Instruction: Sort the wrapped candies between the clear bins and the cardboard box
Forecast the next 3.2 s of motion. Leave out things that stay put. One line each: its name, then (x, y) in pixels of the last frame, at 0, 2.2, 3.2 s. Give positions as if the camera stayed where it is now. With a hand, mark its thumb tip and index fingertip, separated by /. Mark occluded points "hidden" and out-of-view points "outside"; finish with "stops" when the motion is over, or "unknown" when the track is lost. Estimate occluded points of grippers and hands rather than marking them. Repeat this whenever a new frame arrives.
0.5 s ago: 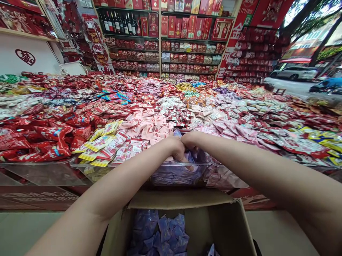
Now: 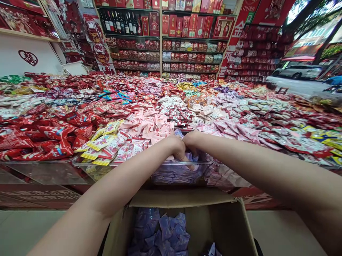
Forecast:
purple wrapped candy: hidden (223, 188) (193, 248)
right hand: (184, 149)/(184, 146) (231, 196)/(227, 182) outside/(180, 227)

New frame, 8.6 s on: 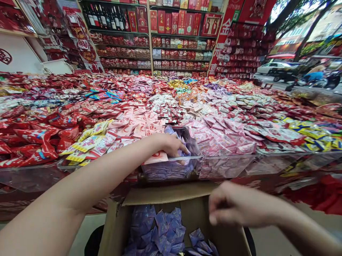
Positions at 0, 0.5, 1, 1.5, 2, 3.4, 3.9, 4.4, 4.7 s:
purple wrapped candy: hidden hidden hidden (195, 244) (209, 181) hidden (210, 196) hidden hidden
left hand: (184, 166)/(189, 155) (184, 165)/(188, 152) (184, 165)/(186, 154) (185, 164)/(186, 153) (184, 164)/(186, 153) (184, 163)/(185, 153) (183, 164)/(185, 153) (181, 163)/(184, 152) (182, 163)/(182, 154)

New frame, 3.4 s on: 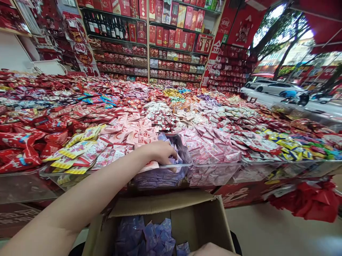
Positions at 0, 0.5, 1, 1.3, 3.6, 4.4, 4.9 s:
purple wrapped candy: hidden hidden hidden hidden (193, 232) (200, 181) (184, 156)
left hand: (177, 171)/(178, 161) (175, 172)/(178, 161) (174, 171)/(177, 160) (174, 171)/(175, 162) (174, 174)/(182, 166) stops

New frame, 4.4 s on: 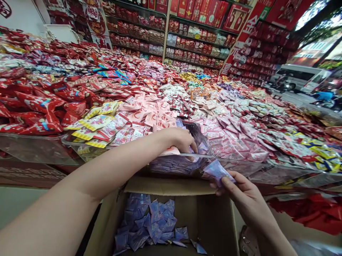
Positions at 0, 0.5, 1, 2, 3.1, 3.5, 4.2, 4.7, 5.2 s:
purple wrapped candy: (219, 173) (203, 145) hidden hidden hidden hidden hidden hidden hidden
right hand: (224, 180)/(219, 176) (206, 139)/(208, 135) (194, 142)/(197, 143) (200, 139)/(198, 141) (188, 129)/(187, 129) (195, 144)/(188, 140) (190, 129)/(186, 128) (186, 123)/(183, 125) (194, 140)/(191, 138)

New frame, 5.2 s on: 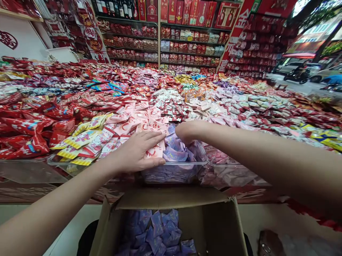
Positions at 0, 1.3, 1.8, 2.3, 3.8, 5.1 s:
left hand: (162, 161)/(166, 136) (190, 155)/(185, 150) (193, 153)/(186, 150) (184, 171)/(184, 167) (196, 165)/(193, 152) (192, 156)/(196, 155)
right hand: (187, 147)/(185, 144) (200, 147)/(200, 151) (198, 154)/(197, 153) unknown

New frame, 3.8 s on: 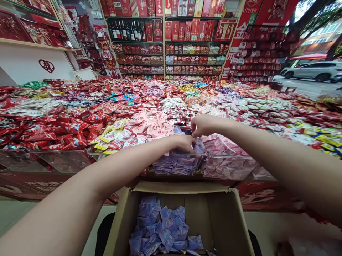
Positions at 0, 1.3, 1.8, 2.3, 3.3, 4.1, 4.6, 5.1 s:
purple wrapped candy: hidden hidden hidden (185, 226) (175, 181) (184, 181) (184, 185) (185, 182)
purple wrapped candies: hidden hidden hidden hidden (198, 197) (207, 191) (213, 187) (204, 181)
left hand: (197, 157)/(195, 148) (193, 149)/(197, 149) (189, 155)/(202, 155) (178, 242)/(181, 200) (178, 181)/(175, 169) (185, 182)/(184, 168) (186, 187)/(188, 174) (184, 185)/(187, 170)

